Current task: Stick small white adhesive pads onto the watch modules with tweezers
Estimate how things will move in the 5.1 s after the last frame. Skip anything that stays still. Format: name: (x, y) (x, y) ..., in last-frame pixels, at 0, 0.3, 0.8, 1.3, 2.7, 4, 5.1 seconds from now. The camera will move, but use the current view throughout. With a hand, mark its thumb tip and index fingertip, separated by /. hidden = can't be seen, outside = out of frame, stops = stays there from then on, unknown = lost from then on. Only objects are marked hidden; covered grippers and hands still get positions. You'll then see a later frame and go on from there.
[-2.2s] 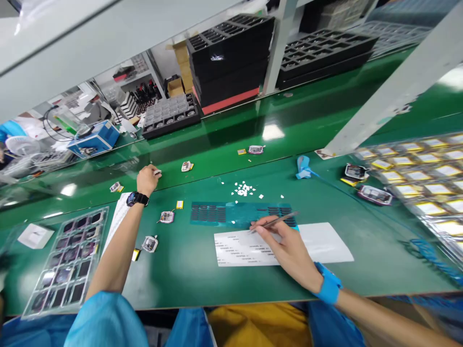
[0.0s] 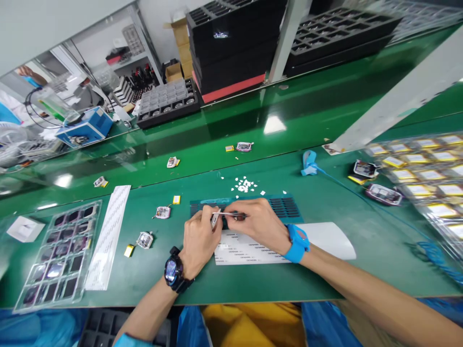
metal tweezers: (233, 214) (242, 185) (233, 210) (228, 221) (236, 200) (262, 212) (254, 211)
watch module with yellow battery: (216, 218) (214, 214) (211, 214) (216, 217) (217, 224) (201, 202) (218, 212)
left hand: (215, 216)/(218, 215) (220, 211)/(215, 208) (220, 211)/(217, 206) (220, 213)/(223, 209) (225, 220)/(223, 222) (205, 197)/(204, 201) (223, 207)/(220, 213)
right hand: (229, 215)/(224, 221) (240, 192)/(241, 200) (229, 207)/(224, 210) (234, 207)/(225, 212) (225, 218)/(226, 221) (239, 221)/(245, 229) (241, 226)/(246, 226)

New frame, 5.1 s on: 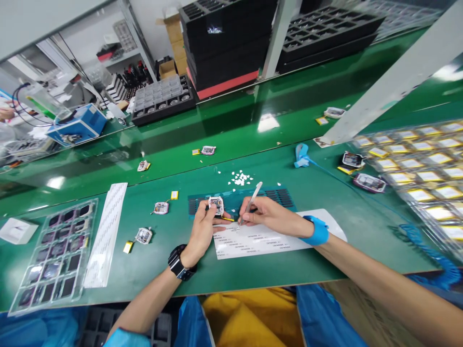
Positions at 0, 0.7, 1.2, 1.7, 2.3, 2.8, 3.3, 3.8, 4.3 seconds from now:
metal tweezers: (250, 202) (255, 192) (256, 196) (255, 200) (245, 192) (239, 198) (253, 187) (248, 197) (247, 197)
watch module with yellow battery: (216, 205) (211, 202) (210, 203) (209, 203) (200, 191) (204, 194) (218, 200) (223, 206) (221, 204)
left hand: (221, 200)/(218, 206) (207, 197)/(211, 190) (206, 198)/(210, 191) (219, 203)/(210, 191) (209, 190)/(199, 183) (213, 195)/(204, 188) (217, 195)/(222, 188) (223, 202)/(231, 194) (231, 211)/(231, 193)
right hand: (239, 217)/(244, 218) (228, 202)/(235, 200) (225, 202)/(232, 203) (225, 202)/(232, 205) (225, 201)/(229, 202) (223, 209)/(226, 211) (231, 197)/(235, 198) (229, 205)/(230, 212) (230, 206)/(230, 211)

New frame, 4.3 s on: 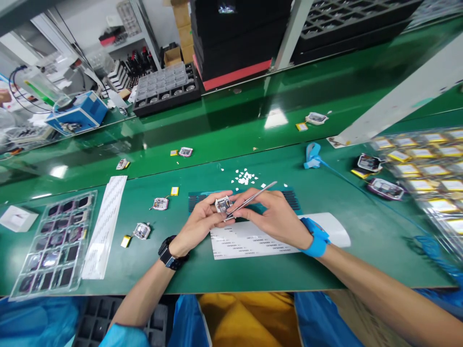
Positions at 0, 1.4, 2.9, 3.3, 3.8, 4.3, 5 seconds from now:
metal tweezers: (252, 198) (265, 187) (237, 207) (236, 227) (239, 201) (250, 180) (242, 223)
watch module with yellow battery: (224, 206) (218, 203) (134, 160) stops
watch module with yellow battery: (186, 151) (186, 151) (208, 199) (212, 209) (218, 209) stops
left hand: (233, 212)/(234, 193) (230, 210)/(223, 189) (218, 197)/(210, 192) (222, 208)/(216, 202) (223, 211)/(219, 203) (222, 207)/(218, 202) (227, 206)/(222, 200)
right hand: (232, 207)/(232, 211) (242, 200)/(245, 195) (225, 196)/(215, 193) (231, 204)/(217, 207) (227, 199)/(226, 205) (243, 180)/(237, 182) (231, 202)/(224, 203)

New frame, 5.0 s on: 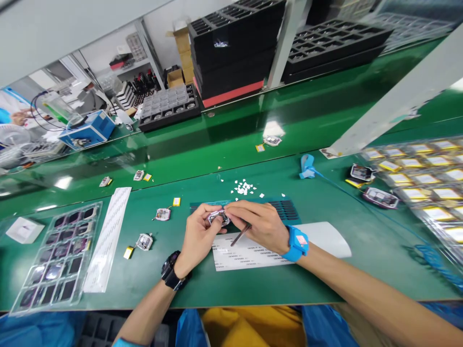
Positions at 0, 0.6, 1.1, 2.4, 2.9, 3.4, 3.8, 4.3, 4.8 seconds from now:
metal tweezers: (241, 233) (234, 237) (242, 214) (232, 229) (268, 201) (256, 223) (250, 219) (256, 187) (253, 201)
watch module with yellow battery: (218, 218) (217, 219) (218, 221) (223, 223) (207, 207) (222, 220) (224, 221) (208, 212) (209, 214)
left hand: (227, 217)/(222, 210) (222, 216)/(224, 212) (221, 217)/(224, 213) (221, 215)/(228, 214) (207, 205)/(208, 203) (227, 213)/(221, 217) (226, 214)/(221, 218) (218, 208)/(213, 202) (208, 205)/(213, 198)
right hand: (230, 212)/(224, 213) (236, 214)/(222, 216) (226, 212)/(223, 216) (227, 215)/(226, 220) (256, 188)/(245, 221) (240, 235)/(244, 238) (236, 232)/(243, 233) (239, 199)/(244, 199) (228, 209)/(236, 208)

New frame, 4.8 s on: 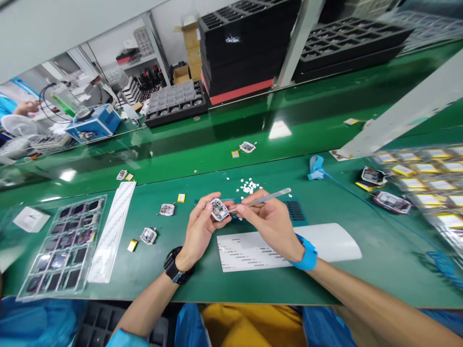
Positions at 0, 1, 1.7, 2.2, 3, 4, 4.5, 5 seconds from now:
metal tweezers: (262, 199) (268, 197) (248, 203) (240, 207) (254, 204) (252, 208) (255, 205) (261, 196)
watch module with yellow battery: (218, 209) (215, 207) (208, 204) (210, 204) (231, 219) (231, 221) (229, 218) (228, 217)
left hand: (215, 201)/(220, 194) (225, 208)/(218, 193) (218, 211)/(212, 196) (219, 211)/(213, 196) (228, 209)/(228, 210) (229, 209)/(227, 211) (239, 234)/(227, 211) (238, 226)/(226, 211)
right hand: (237, 206)/(243, 205) (243, 200)/(249, 200) (233, 211)/(234, 212) (230, 213)/(238, 212) (238, 215)/(240, 217) (235, 217)/(235, 223) (236, 217)/(238, 218) (242, 209)/(247, 206)

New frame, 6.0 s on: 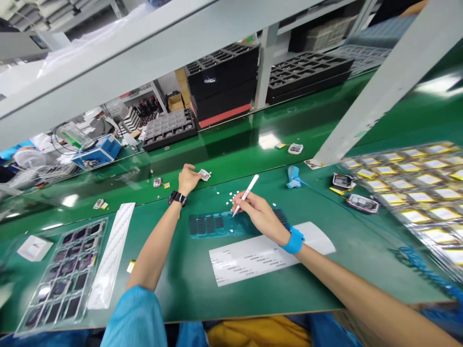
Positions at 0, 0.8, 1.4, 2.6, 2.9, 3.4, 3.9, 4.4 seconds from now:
metal tweezers: (246, 194) (229, 234) (247, 201) (232, 233) (233, 233) (240, 224) (239, 221) (242, 218)
watch module with yellow battery: (204, 174) (213, 218) (215, 220) (217, 222) (216, 223) (217, 223) (215, 228) (215, 230)
left hand: (200, 168)/(197, 168) (212, 218)/(214, 209) (216, 219)/(215, 216) (221, 222)/(219, 223) (223, 222)/(222, 218) (223, 223)/(223, 219) (225, 225)/(223, 225) (226, 228)/(224, 228)
right hand: (235, 198)/(234, 202) (228, 219)/(218, 220) (227, 209)/(228, 212) (228, 217)/(222, 221) (227, 219)/(220, 223) (223, 218)/(222, 216) (224, 225)/(222, 227) (225, 227)/(226, 231)

